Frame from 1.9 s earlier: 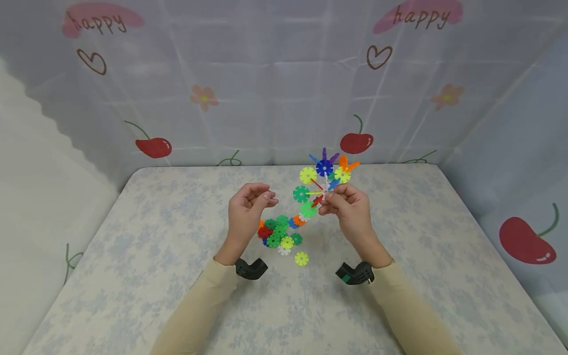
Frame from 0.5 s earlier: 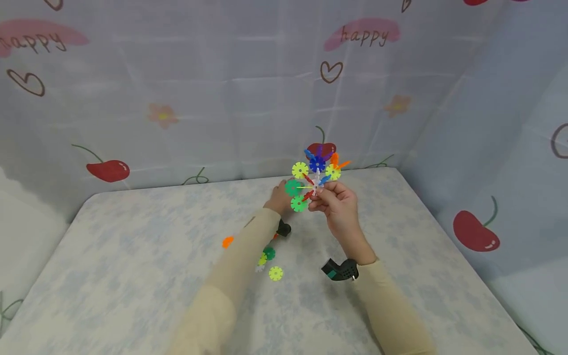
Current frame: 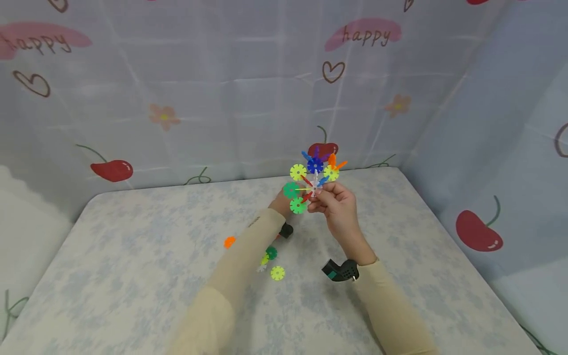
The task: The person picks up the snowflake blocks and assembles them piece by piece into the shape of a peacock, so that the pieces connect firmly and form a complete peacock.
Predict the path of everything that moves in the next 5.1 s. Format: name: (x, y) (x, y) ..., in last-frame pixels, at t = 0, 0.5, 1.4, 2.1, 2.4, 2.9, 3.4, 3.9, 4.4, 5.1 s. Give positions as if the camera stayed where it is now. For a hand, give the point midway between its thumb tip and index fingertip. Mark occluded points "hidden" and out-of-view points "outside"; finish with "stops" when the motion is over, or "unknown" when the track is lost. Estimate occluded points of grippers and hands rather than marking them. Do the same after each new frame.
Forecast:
multicolored snowflake block peacock assembly: (312, 180) (309, 182) (288, 198) (276, 211) (275, 212) (275, 214) (276, 215) (280, 205) (288, 198) (283, 202)
green snowflake block: hidden hidden (247, 193) (247, 207) (247, 209) (248, 210) (250, 205) (252, 200) (260, 191) (256, 196)
orange snowflake block: hidden (270, 235) (270, 235) (270, 235) (270, 235) (270, 235) (270, 235) (270, 235) (263, 230) (254, 224)
left hand: (310, 196) (295, 203) (249, 195) (246, 207) (247, 210) (249, 211) (254, 218) (246, 204) (280, 237) (257, 222)
right hand: (320, 192) (317, 194) (300, 207) (292, 219) (291, 219) (290, 220) (290, 220) (293, 212) (301, 205) (296, 208)

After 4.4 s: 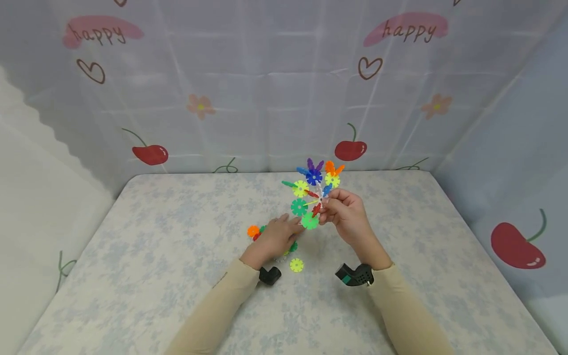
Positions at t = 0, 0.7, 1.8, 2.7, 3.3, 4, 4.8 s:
multicolored snowflake block peacock assembly: (315, 193) (310, 197) (301, 216) (303, 216) (301, 211) (292, 214) (304, 199)
green snowflake block: (288, 184) (284, 189) (273, 219) (275, 218) (273, 213) (266, 214) (279, 192)
orange snowflake block: (288, 222) (279, 216) (274, 208) (276, 211) (275, 208) (272, 206) (284, 185)
left hand: (303, 231) (282, 215) (275, 208) (280, 209) (287, 209) (286, 212) (264, 213)
right hand: (327, 201) (322, 204) (317, 219) (318, 219) (314, 217) (305, 221) (315, 207)

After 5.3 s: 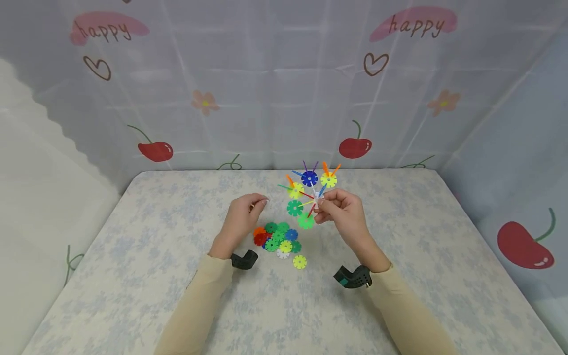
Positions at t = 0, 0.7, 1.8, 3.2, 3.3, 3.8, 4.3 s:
multicolored snowflake block peacock assembly: (309, 194) (302, 199) (296, 206) (304, 194) (306, 192) (305, 193) (309, 189)
green snowflake block: (284, 187) (278, 187) (275, 194) (283, 180) (286, 178) (283, 181) (292, 170)
orange snowflake block: (289, 180) (286, 181) (281, 187) (290, 175) (292, 172) (290, 175) (300, 167)
white snowflake block: (265, 199) (279, 195) (273, 204) (281, 192) (283, 189) (281, 193) (286, 179)
red snowflake block: (260, 239) (260, 239) (260, 239) (260, 239) (260, 239) (261, 236) (270, 192)
left hand: (271, 204) (282, 199) (271, 205) (267, 190) (268, 195) (264, 236) (270, 196)
right hand: (321, 202) (314, 207) (314, 214) (318, 207) stops

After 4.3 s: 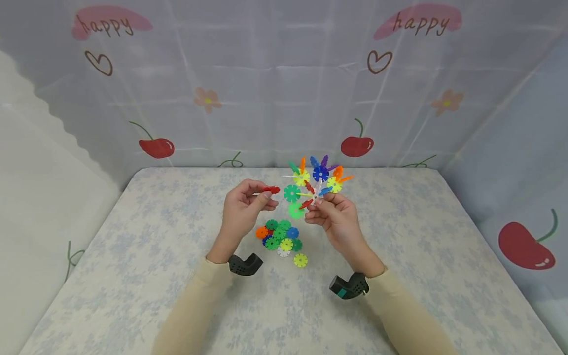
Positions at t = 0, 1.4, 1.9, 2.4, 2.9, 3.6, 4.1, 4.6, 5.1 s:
multicolored snowflake block peacock assembly: (311, 187) (302, 196) (303, 195) (312, 188) (310, 189) (306, 192) (303, 195) (311, 189) (316, 185)
orange snowflake block: (303, 165) (298, 171) (297, 171) (309, 164) (306, 165) (301, 169) (298, 172) (309, 165) (314, 160)
red snowflake block: (272, 189) (272, 188) (273, 187) (284, 180) (282, 181) (280, 182) (276, 186) (282, 179) (288, 175)
green snowflake block: (272, 225) hidden hidden (271, 226) (272, 190) (276, 189) (271, 193) (277, 187) (282, 183)
left hand: (272, 194) (283, 192) (276, 185) (278, 225) (271, 190) (282, 188) (283, 192) (272, 194) (269, 231)
right hand: (322, 202) (309, 212) (311, 210) (319, 204) (318, 204) (312, 208) (308, 212) (317, 206) (322, 202)

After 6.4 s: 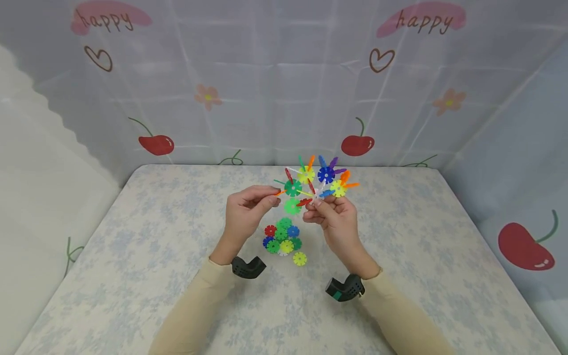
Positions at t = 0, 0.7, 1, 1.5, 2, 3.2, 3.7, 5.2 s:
multicolored snowflake block peacock assembly: (313, 186) (301, 194) (299, 197) (299, 197) (315, 185) (318, 184) (312, 188) (313, 190)
green snowflake block: (301, 163) (288, 170) (288, 171) (290, 173) (303, 160) (309, 160) (306, 163) (313, 169)
orange snowflake block: (311, 162) (298, 169) (298, 171) (299, 172) (313, 160) (318, 160) (316, 165) (322, 170)
white snowflake block: (294, 171) (281, 178) (280, 179) (280, 180) (294, 168) (300, 166) (296, 169) (302, 170)
red snowflake block: (288, 176) (278, 184) (276, 186) (275, 188) (287, 177) (294, 170) stops
green snowflake block: (280, 181) (270, 193) (268, 194) (266, 195) (280, 186) (286, 177) stops
orange snowflake block: (280, 193) (272, 203) (269, 204) (269, 203) (284, 196) (286, 186) (281, 188) (281, 187)
green snowflake block: hidden hidden hidden hidden (281, 233) (285, 197) (277, 200) (278, 194)
left hand: (281, 197) (274, 196) (272, 196) (271, 195) (276, 192) (286, 198) (294, 202) (285, 196)
right hand: (320, 204) (312, 210) (309, 212) (307, 213) (322, 201) (325, 200) (316, 204) (313, 200)

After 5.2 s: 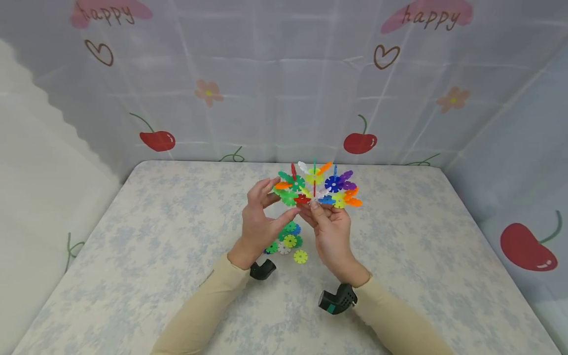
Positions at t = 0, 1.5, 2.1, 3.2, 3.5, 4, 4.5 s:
multicolored snowflake block peacock assembly: (315, 188) (325, 179) (325, 179) (321, 182) (325, 180) (324, 182) (321, 183)
green snowflake block: (315, 167) (323, 153) (323, 154) (318, 157) (324, 155) (322, 155) (320, 159)
orange snowflake block: (325, 168) (333, 155) (333, 155) (329, 159) (335, 157) (333, 158) (331, 162)
white snowflake block: (304, 168) (312, 157) (312, 157) (307, 162) (313, 159) (311, 161) (309, 163)
red snowflake block: (294, 172) (303, 161) stops
green snowflake block: (285, 177) (295, 167) (294, 167) (289, 172) (294, 168) stops
orange snowflake block: (283, 185) (292, 178) stops
green snowflake block: (280, 192) (290, 184) stops
green snowflake block: hidden (282, 236) (285, 193) (282, 199) (285, 193) stops
left hand: (287, 194) (290, 242) (289, 194) (282, 192) (279, 190) (277, 191) (275, 189)
right hand: (315, 199) (329, 196) (328, 196) (322, 197) (326, 195) (323, 196) (318, 199)

